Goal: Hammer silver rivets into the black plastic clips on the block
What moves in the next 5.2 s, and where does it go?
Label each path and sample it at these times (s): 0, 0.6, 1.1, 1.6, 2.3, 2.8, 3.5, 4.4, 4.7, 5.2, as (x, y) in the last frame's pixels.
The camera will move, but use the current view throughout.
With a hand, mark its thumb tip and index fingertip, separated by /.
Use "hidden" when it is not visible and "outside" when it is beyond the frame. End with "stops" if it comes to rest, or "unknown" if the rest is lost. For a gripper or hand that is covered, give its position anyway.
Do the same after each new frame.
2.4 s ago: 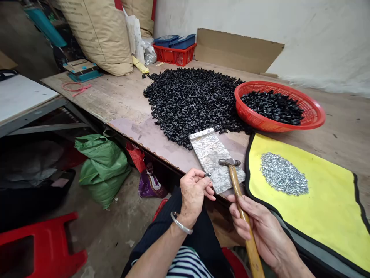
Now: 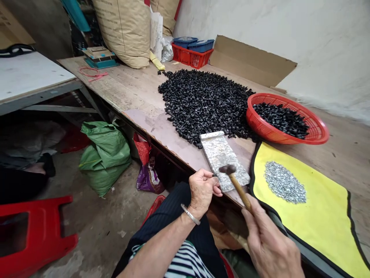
wooden-handled hammer: (246, 202) (245, 195) (240, 189) (236, 184) (242, 200) (242, 202) (251, 208) (247, 210) (245, 208) (253, 207)
black plastic clip: (215, 175) (213, 177) (194, 172) (194, 172) (217, 176) (218, 176) (218, 178) stops
left hand: (218, 177)/(215, 178) (216, 177)/(212, 178) (194, 174)/(189, 175) (193, 173)/(189, 175) (218, 178)/(215, 179) (216, 181)/(219, 187) (219, 181)/(217, 181) stops
right hand: (247, 215)/(248, 192) (243, 197)/(243, 189) unknown

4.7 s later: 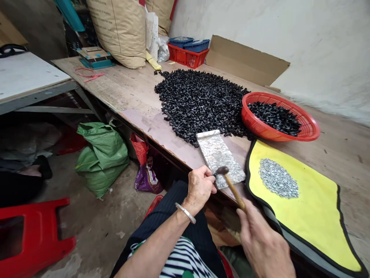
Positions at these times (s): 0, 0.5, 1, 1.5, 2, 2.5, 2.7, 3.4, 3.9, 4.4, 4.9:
wooden-handled hammer: (240, 203) (249, 203) (242, 192) (234, 179) (232, 181) (232, 181) (232, 181) (232, 181) (237, 182) (244, 184) (242, 193)
black plastic clip: (214, 175) (213, 176) (206, 180) (203, 181) (199, 181) (196, 183) (194, 183) (197, 183) (208, 174) (211, 169) (210, 168)
left hand: (214, 179)/(214, 180) (214, 178)/(213, 179) (205, 184)/(204, 189) (195, 184)/(205, 191) (196, 184)/(200, 185) (194, 185)/(196, 179) (193, 183)/(194, 181) (196, 183)/(196, 181) (208, 174)/(205, 173) (214, 170)/(211, 169) (212, 170)/(210, 170)
right hand: (251, 212)/(255, 196) (242, 206)/(243, 198) unknown

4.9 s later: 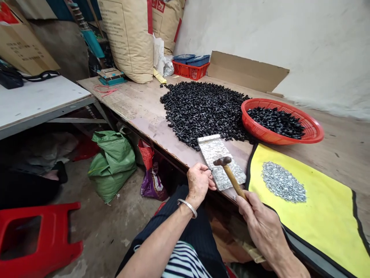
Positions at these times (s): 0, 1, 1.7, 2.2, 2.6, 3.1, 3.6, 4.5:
wooden-handled hammer: (240, 193) (233, 197) (237, 191) (234, 188) stops
black plastic clip: (210, 170) (208, 169) (205, 170) (195, 183) (204, 186) hidden hidden hidden
left hand: (212, 171)/(210, 171) (213, 172)/(210, 172) (206, 171)/(202, 171) (194, 183)/(193, 182) (203, 187)/(203, 185) (204, 189)/(204, 181) (183, 154)/(185, 154) (196, 143)/(194, 142)
right hand: (237, 197)/(236, 200) (234, 200)/(233, 201) (229, 183)/(230, 176) (228, 187)/(226, 184) (206, 192)/(204, 185) (228, 161)/(230, 163) (241, 166)/(242, 167) (272, 172)/(271, 180)

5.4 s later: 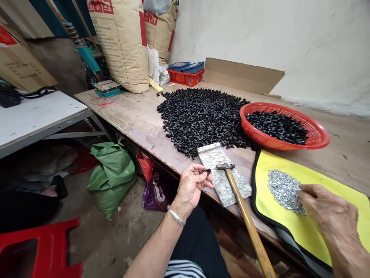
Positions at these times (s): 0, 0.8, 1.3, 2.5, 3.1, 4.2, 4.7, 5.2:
black plastic clip: (208, 171) (212, 180) (216, 189) (216, 193) (214, 196) (210, 196) (208, 197) (205, 193)
small silver rivet: hidden (232, 192) (220, 188) (219, 193) (217, 195) (213, 196) (211, 197) (207, 193)
left hand: (210, 173)/(205, 169) (218, 185)/(212, 178) (224, 195)/(216, 187) (224, 198)/(217, 195) (221, 201)/(215, 197) (214, 198)/(211, 197) (212, 198)/(209, 198) (207, 194)/(203, 194)
right hand: (298, 190)/(294, 190) (231, 195)/(233, 193) (220, 189)/(222, 188) (221, 192)/(222, 192) (218, 195)/(221, 194) (213, 195)/(217, 194) (213, 197)/(214, 197) (229, 194)/(228, 196)

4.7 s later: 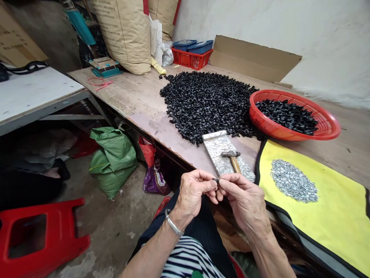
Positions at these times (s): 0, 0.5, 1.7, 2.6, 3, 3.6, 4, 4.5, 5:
wooden-handled hammer: (245, 190) (245, 190) (259, 201) (255, 204) (247, 201) (248, 200) (248, 202) (247, 202) (252, 199)
black plastic clip: (216, 181) (212, 177) (219, 176) stops
left hand: (220, 182)/(216, 182) (215, 178)/(210, 178) (222, 177)/(218, 177) (223, 177)/(218, 177) (221, 179)/(218, 177) (219, 178)/(219, 177) (218, 179)/(218, 179) (219, 172)/(219, 176) (220, 175)/(219, 176)
right hand: (221, 181)/(221, 181) (236, 179)/(234, 181) (256, 204)/(255, 206) (256, 210)/(253, 197) (249, 205)/(246, 195) (249, 207)/(248, 192) (251, 208)/(249, 193) (251, 207)/(248, 192) (253, 207)/(253, 191)

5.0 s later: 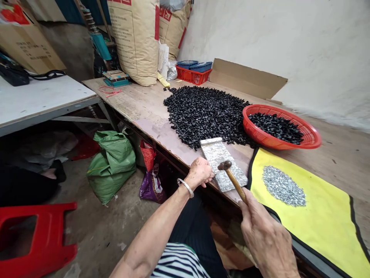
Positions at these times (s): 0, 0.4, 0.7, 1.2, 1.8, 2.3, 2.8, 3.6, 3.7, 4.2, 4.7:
wooden-handled hammer: (242, 195) (242, 197) (241, 198) (243, 198) (235, 199) (237, 201) (247, 212) (252, 168) (247, 170) (243, 181) (259, 193)
black plastic clip: (213, 175) (214, 176) (214, 176) (214, 175) (213, 173) (214, 174) (217, 182) (205, 158) (205, 156) (212, 156) (228, 158)
silver metal block: (223, 164) (223, 164) (223, 164) (223, 164) (223, 164) (223, 164) (223, 164) (223, 164) (223, 165) (221, 167) (237, 174)
left hand: (215, 175)/(215, 176) (213, 175)/(214, 175) (214, 175)/(213, 175) (213, 174)/(214, 174) (214, 180)/(214, 175) (215, 177)/(215, 177) (218, 185)/(217, 184) (205, 157)/(205, 159) (204, 155)/(204, 157) (212, 160)/(212, 161) (228, 159)/(227, 161)
right hand: (243, 204)/(244, 188) (242, 203)/(243, 189) (241, 205)/(242, 189) (242, 203)/(246, 189) (235, 203)/(236, 191) (237, 205)/(238, 193) (245, 216)/(247, 203) (247, 172)/(244, 171) (243, 174)/(241, 173) (236, 185)/(237, 185) (244, 189)/(247, 192)

